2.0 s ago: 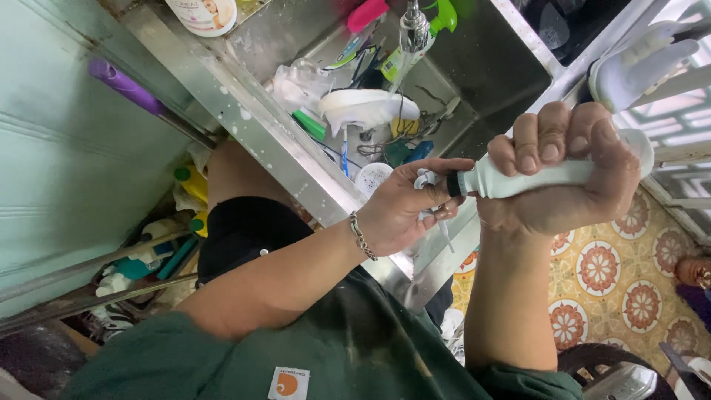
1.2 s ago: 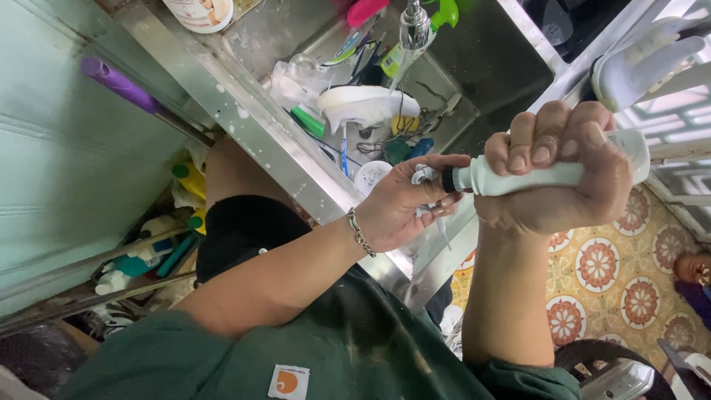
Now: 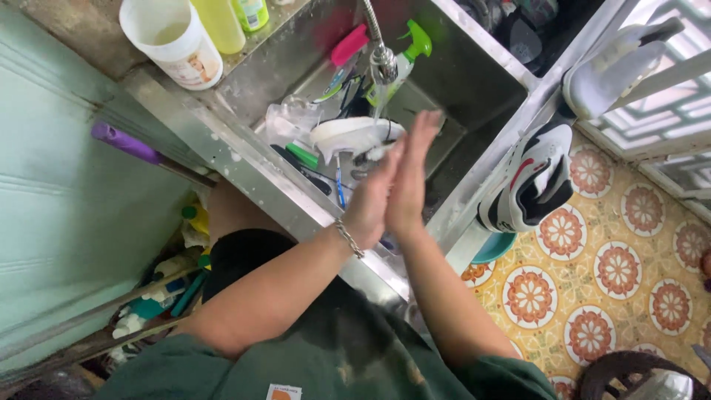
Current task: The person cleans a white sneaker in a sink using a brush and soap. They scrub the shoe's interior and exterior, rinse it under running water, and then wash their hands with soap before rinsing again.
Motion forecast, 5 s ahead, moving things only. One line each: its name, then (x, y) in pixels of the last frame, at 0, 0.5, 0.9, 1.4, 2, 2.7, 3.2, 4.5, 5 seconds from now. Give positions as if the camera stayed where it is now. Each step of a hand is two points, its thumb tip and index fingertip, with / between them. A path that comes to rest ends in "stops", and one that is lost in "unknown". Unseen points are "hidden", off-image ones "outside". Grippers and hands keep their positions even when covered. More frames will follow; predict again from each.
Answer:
left hand: (396, 154)/(410, 135) (387, 146)/(413, 130) (393, 152)/(416, 128) (394, 154)/(424, 152) (385, 162)/(414, 160) (415, 219)/(431, 201) (393, 169)/(420, 149) (382, 169)/(401, 167) (399, 114)/(420, 112)
right hand: (404, 147)/(425, 107) (367, 205)/(374, 133) (397, 166)/(407, 112) (365, 226)/(368, 157) (367, 242)/(355, 170) (408, 225)/(401, 170) (387, 245)/(399, 187) (403, 155)/(402, 121) (389, 141)/(402, 109)

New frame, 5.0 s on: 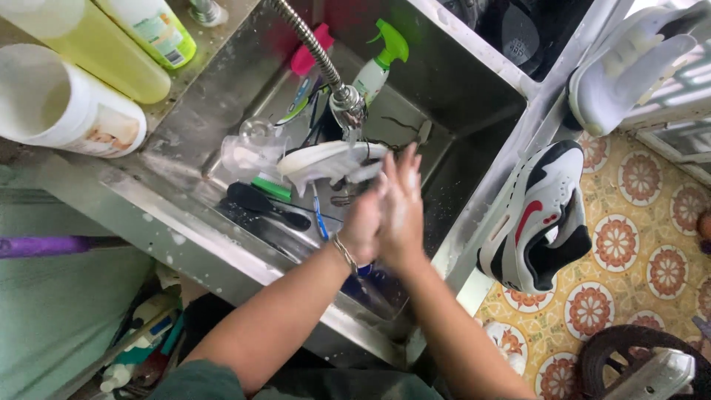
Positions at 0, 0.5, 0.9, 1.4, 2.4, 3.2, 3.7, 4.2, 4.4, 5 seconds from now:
white shoelace: hidden (417, 145) (411, 161) (402, 157) hidden (387, 147) (389, 150) (390, 152) (391, 119) hidden
left hand: (387, 163)/(412, 153) (342, 110)/(343, 106) (353, 111)/(359, 107) (331, 110)/(365, 102) (373, 92)/(381, 103) (361, 111)/(375, 111) (402, 141)/(396, 108) (389, 119)/(383, 97) (384, 129)/(369, 111) (361, 108)/(376, 118)
right hand: (378, 192)/(390, 154) (435, 136)/(419, 132) (455, 133)/(430, 159) (442, 123)/(417, 137) (401, 93)/(370, 110) (409, 121)/(396, 132) (393, 151)/(391, 128) (399, 140)/(399, 122) (389, 142)/(386, 124) (398, 88)/(382, 134)

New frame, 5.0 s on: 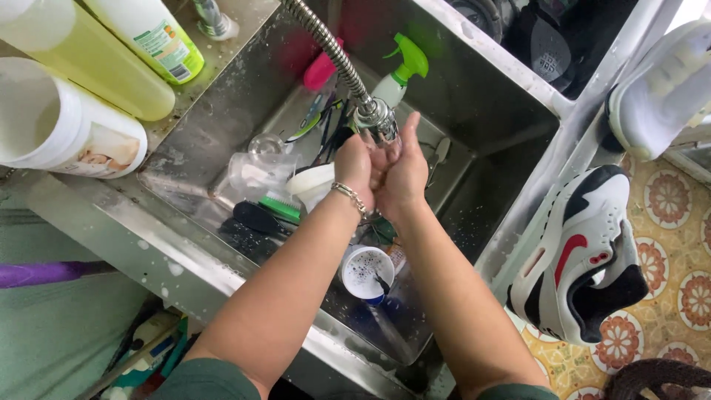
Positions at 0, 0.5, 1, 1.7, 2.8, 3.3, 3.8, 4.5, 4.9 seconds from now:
white knit sneaker: (314, 182) (314, 182) (314, 182) (314, 182) (377, 240) (360, 250) (364, 224) (414, 153) (442, 139)
thin black shoelace: hidden hidden hidden hidden (392, 164) (410, 171) (430, 155) stops
left hand: (372, 131)/(387, 142) (373, 141)/(383, 145) (371, 131)/(390, 122) (370, 120)/(352, 95) (344, 220)/(349, 170) (336, 219)/(336, 175) (321, 211)/(334, 163) (352, 160)/(360, 138) (369, 151)/(372, 164)
right hand: (414, 112)/(395, 160) (388, 133)/(382, 148) (437, 128)/(441, 114) (379, 133)/(379, 113) (405, 189)/(415, 181) (427, 167)/(426, 162) (399, 160)/(392, 162) (439, 120)/(435, 123) (472, 119)/(468, 122)

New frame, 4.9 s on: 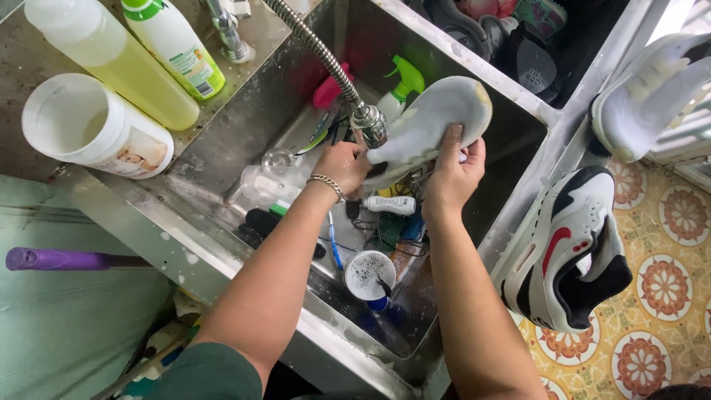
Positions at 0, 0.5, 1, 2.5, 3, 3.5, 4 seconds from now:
white knit sneaker: (422, 131) (462, 140) (469, 144) (314, 150) (318, 157) (319, 279) (313, 347)
white shoelace: hidden hidden hidden (380, 167) (385, 159) (386, 234) (388, 315)
left hand: (368, 157)/(372, 169) (382, 152)/(380, 156) (383, 169)/(386, 152) (307, 172)/(287, 124) (323, 192)/(284, 125) (315, 307)/(278, 242) (327, 371)/(328, 333)
right hand: (459, 123)/(457, 127) (512, 138)/(501, 147) (524, 144)/(514, 145) (388, 148)/(380, 137) (402, 123)/(397, 154) (402, 150)/(393, 168) (427, 208)/(413, 249)

